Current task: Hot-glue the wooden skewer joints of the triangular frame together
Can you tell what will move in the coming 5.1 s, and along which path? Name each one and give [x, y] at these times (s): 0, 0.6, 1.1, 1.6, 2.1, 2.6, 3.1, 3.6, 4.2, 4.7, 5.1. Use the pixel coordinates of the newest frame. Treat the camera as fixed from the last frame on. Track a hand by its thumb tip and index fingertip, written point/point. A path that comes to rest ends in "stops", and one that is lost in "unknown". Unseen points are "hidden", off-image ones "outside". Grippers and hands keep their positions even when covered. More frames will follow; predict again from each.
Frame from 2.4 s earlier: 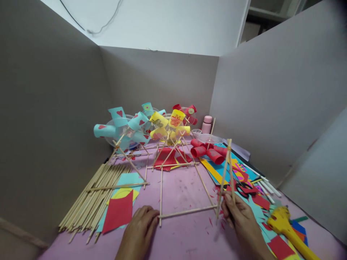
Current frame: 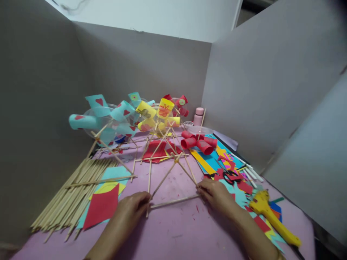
crossed pair of wooden skewers tied with a rubber band: [177, 165] [176, 165] [175, 165] [179, 169] [179, 171] [177, 169] [177, 169] [178, 166] [179, 169] [182, 179] [181, 180]
left hand: [149, 203]/[151, 209] [151, 203]/[151, 208] [150, 203]/[151, 206] [150, 206]/[151, 210] [145, 209]/[152, 209] [146, 206]/[152, 206] [148, 203]/[152, 205] [148, 203]/[152, 205] [148, 205]/[152, 209] [145, 210]/[152, 211] [146, 209]/[153, 206]
right hand: [200, 188]/[199, 195] [206, 192]/[203, 198] [207, 196]/[200, 200] [208, 198]/[196, 194] [206, 197]/[196, 195] [204, 193]/[201, 198] [203, 192]/[203, 200] [203, 193]/[201, 198] [203, 193]/[202, 197] [203, 197]/[201, 200] [203, 196]/[201, 200]

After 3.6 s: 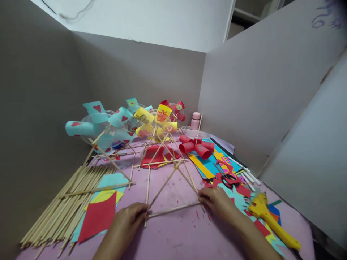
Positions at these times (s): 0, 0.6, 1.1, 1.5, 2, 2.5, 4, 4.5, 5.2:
crossed pair of wooden skewers tied with a rubber band: [176, 172] [177, 174] [180, 185] [179, 186] [177, 175] [175, 171] [176, 170] [175, 168] [171, 165]
left hand: [146, 212]/[151, 214] [146, 214]/[151, 217] [144, 219]/[151, 220] [145, 218]/[152, 214] [149, 211]/[149, 219] [148, 209]/[148, 217] [149, 209]/[152, 213] stops
right hand: [202, 198]/[200, 204] [203, 199]/[201, 203] [202, 202]/[201, 206] [202, 202]/[201, 206] [199, 198]/[203, 208] [199, 195]/[200, 203] [197, 194]/[201, 205] [196, 194]/[197, 202] [207, 212]/[199, 186]

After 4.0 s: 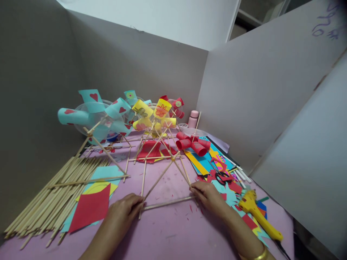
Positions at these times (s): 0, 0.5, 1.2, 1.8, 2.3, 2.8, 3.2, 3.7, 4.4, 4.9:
crossed pair of wooden skewers tied with a rubber band: [173, 165] [171, 163] [167, 160] [166, 160] [167, 161] stops
left hand: [144, 202]/[146, 206] [146, 201]/[146, 207] [145, 200]/[145, 205] [146, 201]/[147, 202] [145, 202]/[145, 204] [141, 208]/[144, 211] [142, 206]/[143, 212] [141, 208]/[145, 212] [139, 211]/[144, 213] [139, 207]/[145, 209]
right hand: [192, 189]/[195, 199] [191, 189]/[192, 197] [200, 207]/[194, 181] [203, 198]/[198, 194] [200, 194]/[197, 196] [199, 195]/[197, 197] [198, 191]/[195, 193] [196, 190]/[196, 197] [195, 190]/[194, 198] [194, 189]/[191, 189]

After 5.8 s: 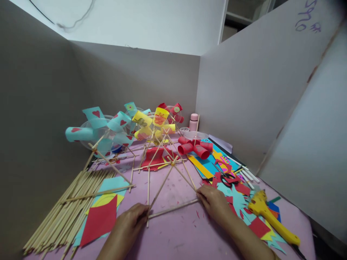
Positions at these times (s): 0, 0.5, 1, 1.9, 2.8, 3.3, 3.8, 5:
left hand: [147, 216]/[152, 216] [148, 213]/[152, 218] [147, 216]/[150, 220] [153, 208]/[155, 194] [164, 176]/[168, 169] [143, 220]/[148, 221] [144, 221]/[149, 221] [163, 200]/[162, 189]

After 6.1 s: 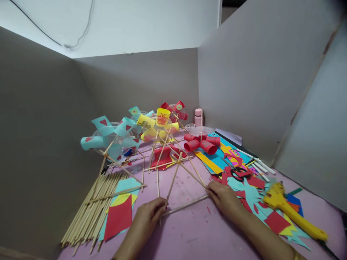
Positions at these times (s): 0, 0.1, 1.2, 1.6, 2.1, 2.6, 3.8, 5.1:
crossed pair of wooden skewers tied with a rubber band: [178, 167] [179, 167] [177, 169] [178, 169] [177, 167] [181, 175] stops
left hand: [167, 206]/[168, 213] [167, 206]/[168, 214] [160, 217]/[162, 217] [158, 217]/[162, 216] [159, 214]/[162, 211] [157, 217]/[163, 214] [158, 214]/[164, 208] [155, 217]/[162, 215]

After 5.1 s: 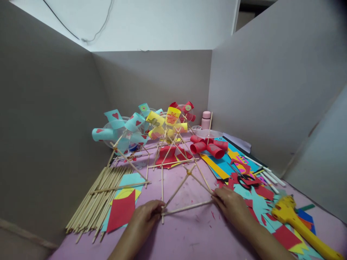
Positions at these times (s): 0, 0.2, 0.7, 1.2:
left hand: [159, 214]/[165, 213] [161, 214]/[166, 214] [171, 196]/[170, 181] [192, 170]/[195, 171]

